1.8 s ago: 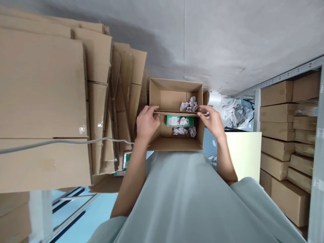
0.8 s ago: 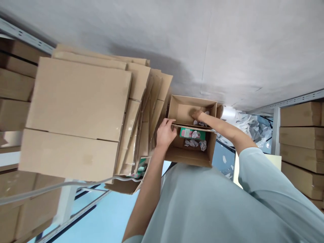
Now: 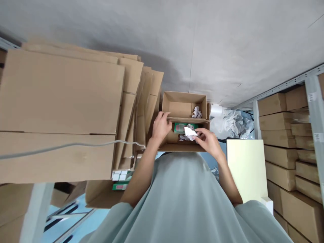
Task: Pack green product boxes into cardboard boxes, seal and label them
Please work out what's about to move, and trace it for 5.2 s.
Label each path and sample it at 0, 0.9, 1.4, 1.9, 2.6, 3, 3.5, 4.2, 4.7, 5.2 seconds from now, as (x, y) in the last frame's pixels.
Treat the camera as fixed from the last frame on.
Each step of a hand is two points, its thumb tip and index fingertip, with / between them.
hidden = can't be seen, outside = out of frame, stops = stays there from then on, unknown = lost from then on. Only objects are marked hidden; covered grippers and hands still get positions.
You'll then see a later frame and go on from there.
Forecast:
cardboard shipping box: (184, 136) (190, 148) (250, 185) (275, 201) (273, 195) (277, 198) (270, 194) (282, 203) (282, 196) (282, 196)
crumpled paper wad: (190, 133) (186, 143) (186, 143) (186, 143) (186, 143) hidden hidden hidden hidden hidden
left hand: (168, 121)/(170, 112) (164, 147)/(165, 149) (226, 165)/(224, 166) (263, 176)/(259, 175) (260, 184)/(263, 176) (261, 174)/(279, 174) (262, 173)/(261, 171) (280, 185)/(282, 184) outside outside
right hand: (195, 136)/(195, 132) (216, 162)/(214, 165) (254, 205)/(252, 209) (271, 226)/(266, 224) (262, 211)/(265, 210) (275, 214)/(284, 219) (272, 211)/(266, 209) (288, 210)/(288, 209) outside outside

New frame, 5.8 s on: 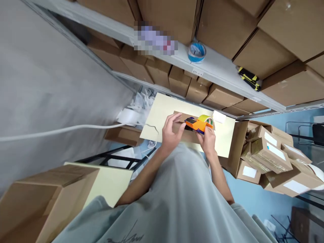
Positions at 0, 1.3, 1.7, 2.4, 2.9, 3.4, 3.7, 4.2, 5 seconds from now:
orange and blue tape dispenser: (198, 124) (198, 131) (199, 131) (199, 132) (201, 133) (199, 136) (199, 138) (197, 137) (195, 141)
left hand: (184, 124)/(182, 115) (182, 135)/(184, 133) (184, 136)/(187, 133) (189, 137)/(189, 122) (190, 139)/(190, 135) (191, 143)/(190, 139) (186, 139)/(190, 139) (183, 139)/(187, 136) (180, 139)/(188, 135)
right hand: (197, 130)/(198, 129) (196, 138)/(198, 138) (197, 138)/(199, 137) (196, 139)/(199, 139) (197, 141)/(200, 141) (196, 144)/(199, 143) (196, 146)/(199, 145) (194, 146)/(199, 145) (190, 152)/(199, 152)

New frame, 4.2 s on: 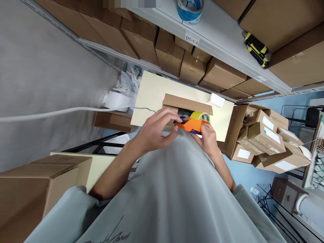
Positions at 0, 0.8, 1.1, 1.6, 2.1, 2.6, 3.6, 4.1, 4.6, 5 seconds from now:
orange and blue tape dispenser: (193, 124) (190, 129) (189, 129) (191, 130) (193, 129) (190, 130) (179, 123) (184, 115) (183, 112) (183, 109)
left hand: (175, 126)/(181, 123) (171, 128)/(181, 122) (171, 129)/(179, 120) (172, 135)/(181, 120) (175, 131)/(180, 114) (170, 131)/(187, 123) (161, 115)/(151, 94) (146, 105)/(135, 89) (149, 108)/(138, 95) (146, 107)/(136, 94)
right hand: (189, 133)/(195, 133) (185, 140)/(194, 139) (185, 140)/(193, 138) (187, 140)/(196, 140) (189, 140)/(196, 138) (187, 141)/(197, 139) (178, 133)/(188, 131) (183, 123)/(195, 125) (183, 120)/(193, 121) (183, 117)/(194, 118)

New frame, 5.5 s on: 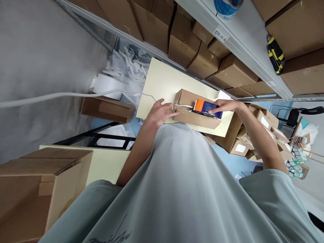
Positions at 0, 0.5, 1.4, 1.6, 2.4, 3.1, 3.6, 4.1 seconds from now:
orange and blue tape dispenser: (208, 109) (208, 106) (201, 110) (200, 111) (206, 113) (241, 121) (233, 121) (223, 121)
left hand: (173, 105)/(165, 95) (172, 103)/(164, 92) (176, 104)/(162, 94) (174, 104)/(162, 92) (198, 122)/(190, 96) (197, 120)/(185, 95) stops
right hand: (209, 115)/(214, 116) (209, 112)/(214, 115) (198, 116)/(205, 118) (198, 117)/(205, 118) (200, 119)/(205, 118) (240, 126)/(240, 127) (229, 125)/(231, 126) (220, 124)/(219, 123)

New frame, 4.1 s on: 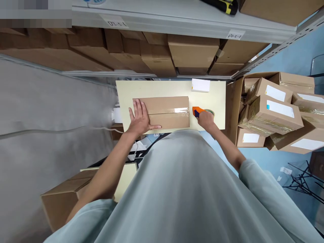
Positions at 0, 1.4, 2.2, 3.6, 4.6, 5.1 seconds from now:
cardboard shipping box: (161, 113) (150, 117) (160, 112) (155, 117) (165, 125) (166, 117)
orange and blue tape dispenser: (202, 113) outside stops
left hand: (164, 124)/(142, 102) (110, 90)/(106, 76) unknown
right hand: (198, 119)/(200, 118) (152, 38)/(163, 16) (174, 111)/(185, 105) unknown

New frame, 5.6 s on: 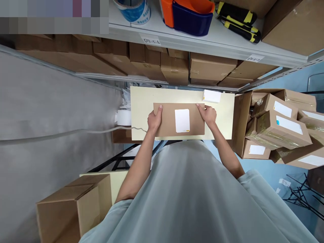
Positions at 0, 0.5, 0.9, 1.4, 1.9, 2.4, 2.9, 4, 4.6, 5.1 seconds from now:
white adhesive label: (212, 96) (212, 96) (212, 96) (212, 96) (212, 96) (225, 97) (224, 102) (229, 109) (210, 113) (177, 122)
right hand: (196, 104)/(200, 112) (199, 105)/(200, 109) (213, 103)/(212, 102) (207, 100)/(204, 100) (211, 97)/(208, 97) (227, 99)/(227, 104) (227, 107)/(225, 110) (233, 112)/(230, 116) (214, 125)/(212, 124) (184, 139)/(186, 134)

